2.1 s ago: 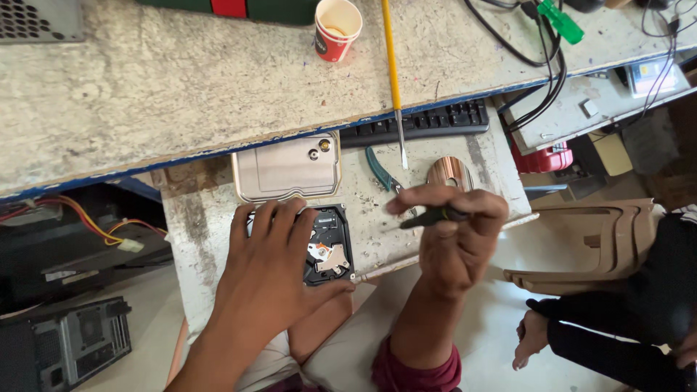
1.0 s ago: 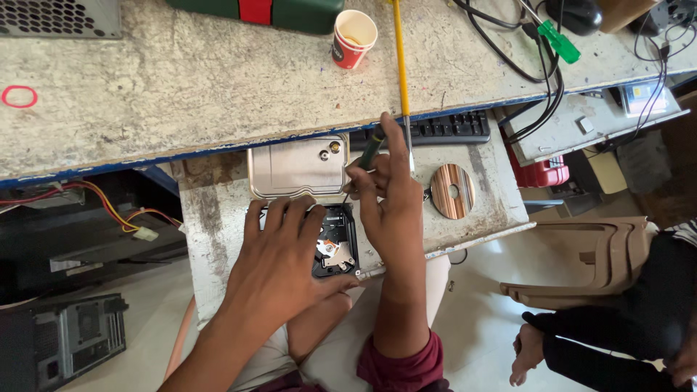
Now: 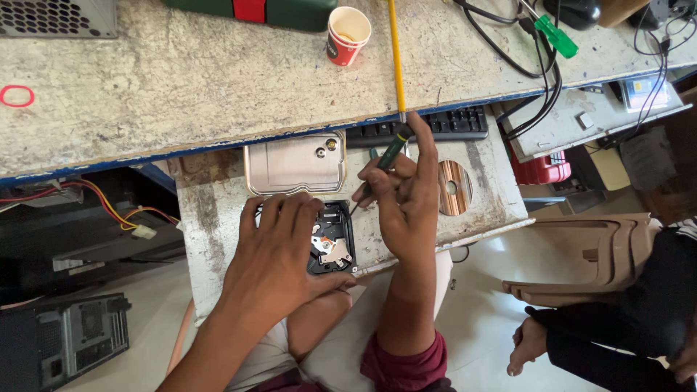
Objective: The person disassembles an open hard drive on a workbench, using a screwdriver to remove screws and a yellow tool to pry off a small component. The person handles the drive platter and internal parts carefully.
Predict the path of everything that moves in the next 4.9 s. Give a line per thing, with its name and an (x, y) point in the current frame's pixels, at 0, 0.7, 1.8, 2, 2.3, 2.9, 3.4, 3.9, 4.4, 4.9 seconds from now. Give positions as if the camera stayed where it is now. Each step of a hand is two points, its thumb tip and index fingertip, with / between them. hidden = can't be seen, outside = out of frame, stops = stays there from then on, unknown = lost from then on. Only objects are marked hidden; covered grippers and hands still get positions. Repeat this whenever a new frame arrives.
dark green precision screwdriver: (383, 164) (363, 165) (410, 184) (375, 214) (353, 229) (378, 195) (370, 205) (375, 204) (347, 217) (359, 219)
small black plastic drive component: (330, 217) (330, 217) hidden hidden hidden (347, 204) (332, 212) (305, 207) (299, 203) (299, 205)
left hand: (349, 286)/(315, 207) (350, 288)/(319, 206) (347, 280)/(317, 219) (346, 270)/(315, 213) (318, 255)/(314, 214) (317, 243)/(314, 211) (325, 238)/(317, 204) (299, 222)/(290, 201) (295, 223)/(283, 199) (294, 224)/(283, 198)
right hand: (373, 169)/(414, 119) (348, 177)/(382, 130) (398, 199)/(399, 172) (362, 240)/(362, 207) (350, 249)/(341, 221) (358, 203)/(356, 193) (348, 212)/(345, 202) (350, 217)/(354, 191) (343, 228)/(332, 195) (357, 229)/(344, 194)

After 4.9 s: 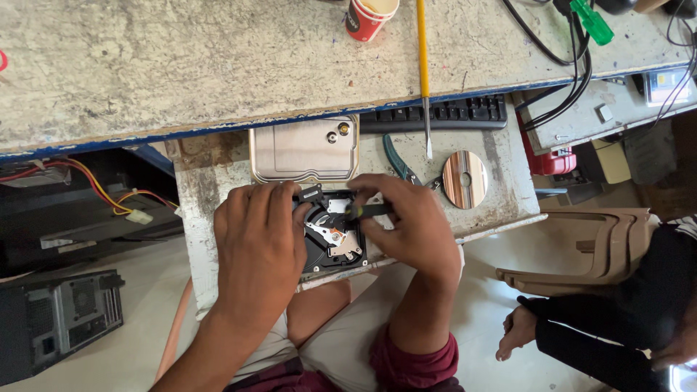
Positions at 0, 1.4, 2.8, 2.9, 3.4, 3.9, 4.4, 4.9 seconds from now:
dark green precision screwdriver: (371, 210) (428, 194) (385, 166) (384, 165) (367, 150) (376, 140) (490, 147) (436, 160)
small black plastic drive component: (310, 194) (391, 196) stops
left hand: (304, 214)/(293, 185) (350, 284)/(318, 178) (353, 284)/(319, 182) (353, 283)/(319, 182) (356, 282)/(320, 182) (353, 280)/(322, 183) (353, 286)/(318, 184) (354, 286)/(317, 184)
right hand: (369, 220)/(357, 183) (408, 195)/(413, 177) (387, 162)/(409, 116) (381, 162)/(403, 113) (341, 157)/(389, 97) (363, 149)/(406, 85) (467, 153)/(481, 138) (423, 163)/(437, 148)

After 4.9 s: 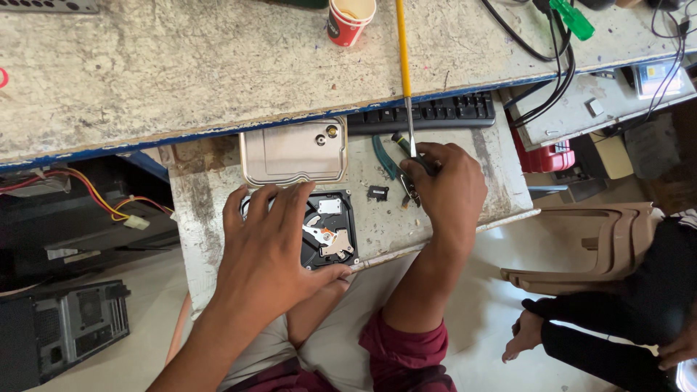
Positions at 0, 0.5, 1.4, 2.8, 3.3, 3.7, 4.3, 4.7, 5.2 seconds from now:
dark green precision screwdriver: (418, 158) (413, 156) (405, 152) stops
long yellow screwdriver: (403, 40) (405, 38) (507, 93) (496, 115) (503, 109) (493, 89) (490, 87) (506, 95) (505, 129)
left hand: (345, 280)/(305, 183) (345, 277)/(311, 193) (344, 279)/(310, 199) stops
right hand: (408, 162)/(421, 148) (406, 131)/(412, 103) (490, 138)/(481, 106) (420, 156)/(442, 117) (427, 150)/(455, 107) (426, 134)/(457, 96) (424, 127)/(451, 97) (437, 135)/(467, 106) (415, 159)/(448, 142)

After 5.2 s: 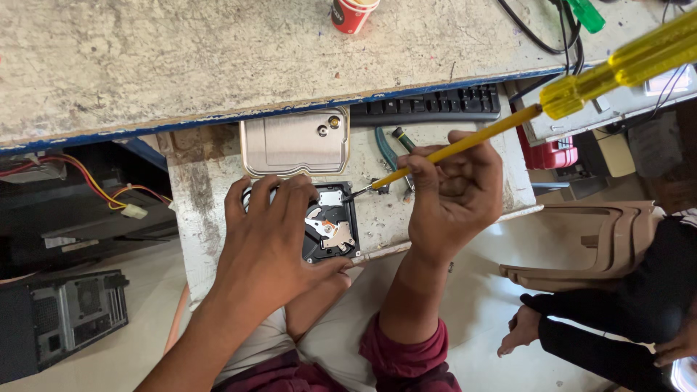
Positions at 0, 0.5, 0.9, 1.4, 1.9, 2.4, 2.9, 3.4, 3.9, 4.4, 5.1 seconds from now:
long yellow screwdriver: (517, 118) (523, 108) (526, 107) (532, 111) (559, 120) (605, 145) (598, 139) (597, 139) (610, 142) (615, 148) (494, 88)
left hand: (345, 276)/(309, 193) (348, 276)/(310, 194) (347, 276)/(311, 194) (347, 278)/(310, 191) (345, 250)/(320, 195) (336, 211)/(341, 200) (335, 210)/(340, 194) (332, 210)/(339, 191) (331, 213)/(341, 191) (332, 217)/(344, 193) (312, 244)/(276, 183)
right hand: (421, 150)/(456, 133) (431, 146)/(462, 121) (438, 145)/(463, 119) (445, 147)/(467, 119) (470, 158)/(494, 124) (505, 166)/(531, 138) (496, 161)/(524, 130) (494, 161)/(520, 135) (509, 158)/(542, 128) (529, 155)/(559, 127) (508, 139)/(516, 121)

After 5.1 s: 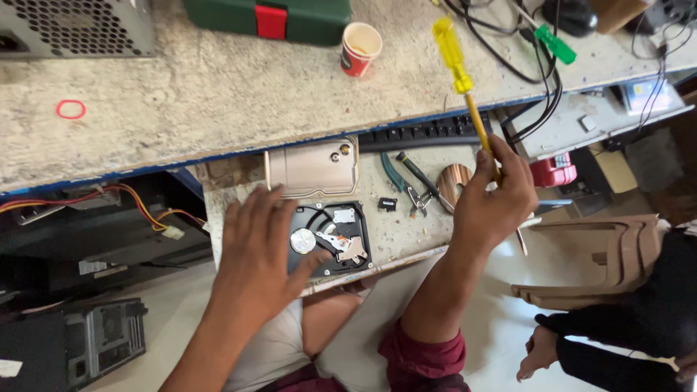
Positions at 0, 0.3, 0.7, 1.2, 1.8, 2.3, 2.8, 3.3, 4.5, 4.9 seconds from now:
long yellow screwdriver: (474, 112) (441, 86) stops
white connector plate with ribbon cable: (344, 216) (344, 216) (344, 216) (340, 212) (337, 213) (342, 211) (343, 213) (347, 215) (353, 230) (356, 234)
left hand: (324, 254)/(291, 200) (331, 285)/(299, 201) (329, 288)/(304, 200) (333, 295)/(305, 198) (330, 292)/(302, 199) (330, 291)/(305, 198) (330, 294)/(304, 202) (331, 235)/(331, 209) (321, 248)/(311, 218) (325, 253)/(314, 222)
right hand: (490, 154)/(496, 138) (461, 120)/(457, 104) (359, 218)/(356, 204) (349, 223)/(344, 214) (356, 226)/(344, 210) (357, 223)/(355, 211) (356, 229)/(354, 219) (356, 233)/(353, 221) (361, 237)/(357, 224) (369, 243)/(365, 230)

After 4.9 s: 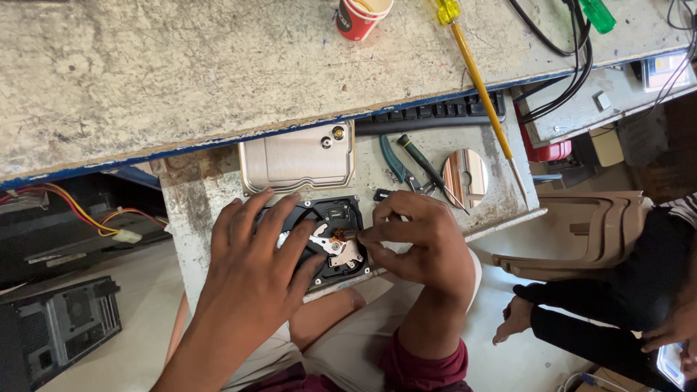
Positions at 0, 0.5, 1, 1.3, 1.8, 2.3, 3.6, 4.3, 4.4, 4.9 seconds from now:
white connector plate with ribbon cable: (353, 233) (347, 247) hidden hidden hidden hidden hidden hidden hidden hidden
left hand: (319, 262)/(306, 225) (327, 266)/(320, 237) (308, 271)/(320, 250) stops
right hand: (370, 248)/(366, 236) (364, 262)/(360, 249) (366, 239)/(359, 223) (359, 229)/(348, 214) (356, 226)/(347, 210) (358, 229)/(345, 212) (361, 222)/(344, 212) (355, 229)/(352, 218) (354, 226)/(352, 214) (350, 214)/(346, 205)

